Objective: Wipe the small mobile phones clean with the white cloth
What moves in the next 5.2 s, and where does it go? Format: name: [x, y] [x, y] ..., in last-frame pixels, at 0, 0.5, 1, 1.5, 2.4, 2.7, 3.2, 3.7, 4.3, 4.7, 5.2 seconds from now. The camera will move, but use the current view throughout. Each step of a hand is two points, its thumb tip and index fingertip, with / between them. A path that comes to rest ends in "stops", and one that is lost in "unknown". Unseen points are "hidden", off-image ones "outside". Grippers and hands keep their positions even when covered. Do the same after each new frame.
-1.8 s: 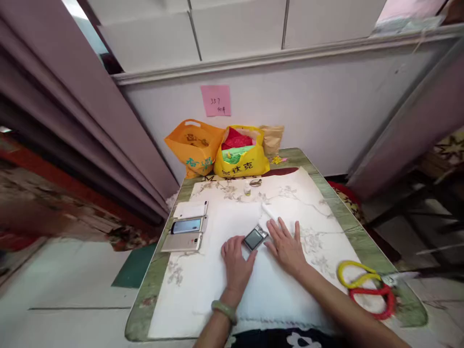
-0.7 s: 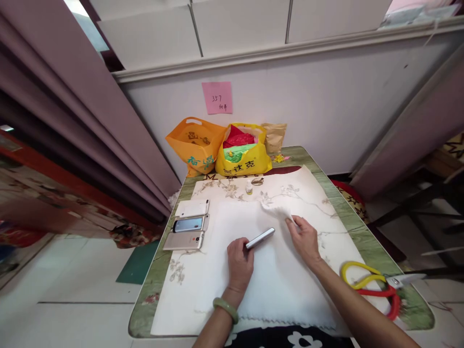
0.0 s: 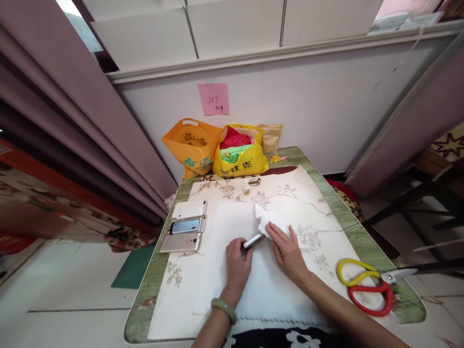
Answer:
small silver keypad phone: [253, 242] [256, 239] [245, 252] [255, 244] [254, 242] [254, 241] [251, 245] [249, 247] [247, 250] [270, 256] [267, 258]
left hand: [249, 249]/[249, 245] [249, 249]/[250, 246] [246, 248]/[248, 247] [254, 250]/[252, 245] [248, 249]/[247, 239] [254, 251]/[243, 233] [253, 251]/[242, 233] [248, 251]/[243, 234] [253, 250]/[242, 234] [273, 263]/[271, 238] [264, 251]/[268, 230]
right hand: [275, 242]/[267, 226] [274, 234]/[269, 226] [255, 253]/[242, 242] [274, 243]/[264, 227] [259, 259]/[245, 248] [277, 245]/[263, 226] [267, 253]/[250, 233] [263, 264]/[245, 248] [267, 253]/[253, 242] [280, 260]/[270, 252] [271, 268]/[261, 260]

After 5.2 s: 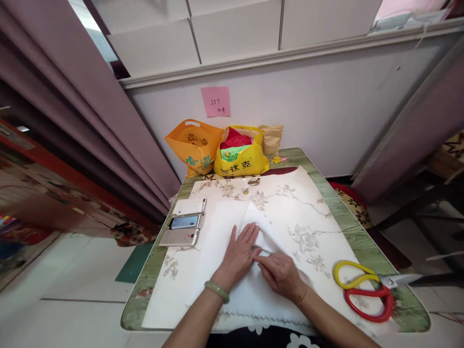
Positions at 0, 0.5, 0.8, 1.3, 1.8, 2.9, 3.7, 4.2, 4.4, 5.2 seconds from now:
small silver keypad phone: [260, 254] [259, 250] [259, 248] [257, 249] [261, 252] [269, 243] [265, 248] [263, 245] [265, 244] [263, 248]
left hand: [258, 248]/[262, 228] [246, 272]/[253, 250] [256, 253]/[257, 232] [245, 271]/[250, 249] [258, 257]/[259, 244] [267, 233]/[269, 217] [254, 251]/[266, 240] [259, 242]/[259, 228] [263, 234]/[263, 221] [253, 245]/[260, 235]
right hand: [263, 265]/[253, 256] [272, 247]/[267, 238] [270, 251]/[262, 244] [268, 249]/[262, 242] [271, 246]/[266, 235] [275, 249]/[267, 242] stops

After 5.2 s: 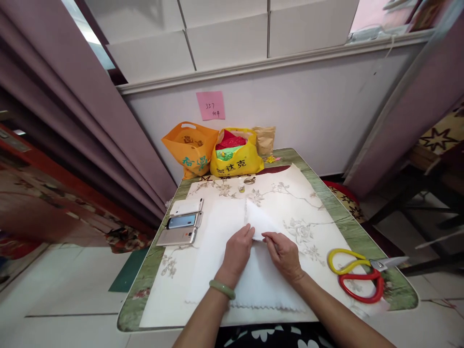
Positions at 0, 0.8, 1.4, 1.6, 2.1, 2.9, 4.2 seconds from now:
small silver keypad phone: [259, 240] [262, 234] [257, 235] [256, 235] [252, 235] [252, 236] [249, 232]
left hand: [250, 239]/[256, 230] [263, 228]/[263, 211] [245, 276]/[248, 245] [241, 259]/[241, 234] [256, 248]/[243, 232] [256, 247]/[245, 235] [245, 242]/[245, 238]
right hand: [268, 239]/[263, 236] [268, 237]/[263, 233] [270, 237]/[264, 233] [259, 248]/[253, 238] [257, 234]/[256, 219] [257, 233]/[255, 218] [262, 226]/[262, 224]

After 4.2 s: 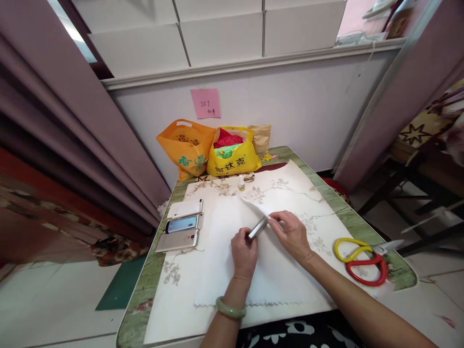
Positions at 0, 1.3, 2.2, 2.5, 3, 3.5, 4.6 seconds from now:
small silver keypad phone: [257, 229] [257, 228] [248, 239] [257, 227] [251, 234] [252, 237] [248, 232]
left hand: [253, 239]/[253, 236] [252, 239]/[253, 238] [252, 239]/[251, 236] [253, 239]/[252, 236] [252, 240]/[252, 235] [255, 239]/[252, 235] [247, 237]/[242, 229]
right hand: [271, 221]/[269, 220] [272, 226]/[265, 206] [266, 244]/[249, 228] [275, 229]/[268, 205] [265, 235]/[252, 224] [268, 237]/[257, 218] [279, 224]/[271, 216]

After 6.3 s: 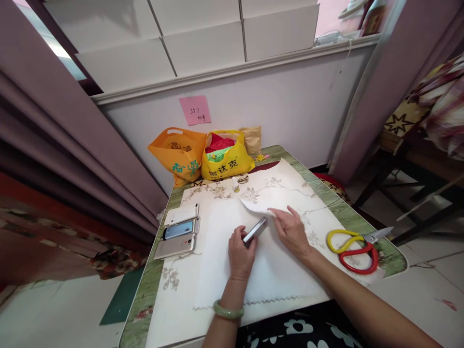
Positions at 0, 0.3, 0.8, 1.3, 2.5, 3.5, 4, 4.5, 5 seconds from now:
small silver keypad phone: [254, 230] [244, 239] [243, 238] [254, 233] [258, 235] [252, 236] [248, 243] [247, 242] [252, 235]
right hand: [277, 218]/[268, 210] [256, 246]/[243, 236] [253, 246]/[241, 237] [269, 225]/[266, 221] [278, 215]/[279, 222] [259, 234]/[251, 224] [259, 242]/[250, 233] [259, 244]/[250, 236] [264, 233]/[260, 219]

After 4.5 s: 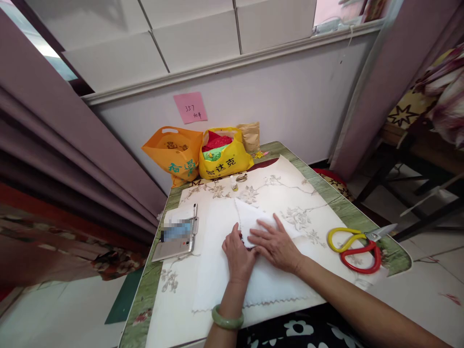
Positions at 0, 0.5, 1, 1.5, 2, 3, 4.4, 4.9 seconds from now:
small silver keypad phone: [246, 243] [251, 236] [253, 234] [248, 241] [248, 242] [255, 231] [248, 246] [248, 245]
right hand: [258, 245]/[249, 236] [264, 233]/[259, 219] [268, 229]/[264, 228] [257, 244]/[251, 229] [255, 251]/[250, 233] [260, 236]/[256, 221] [255, 249]/[248, 233] [259, 242]/[256, 222]

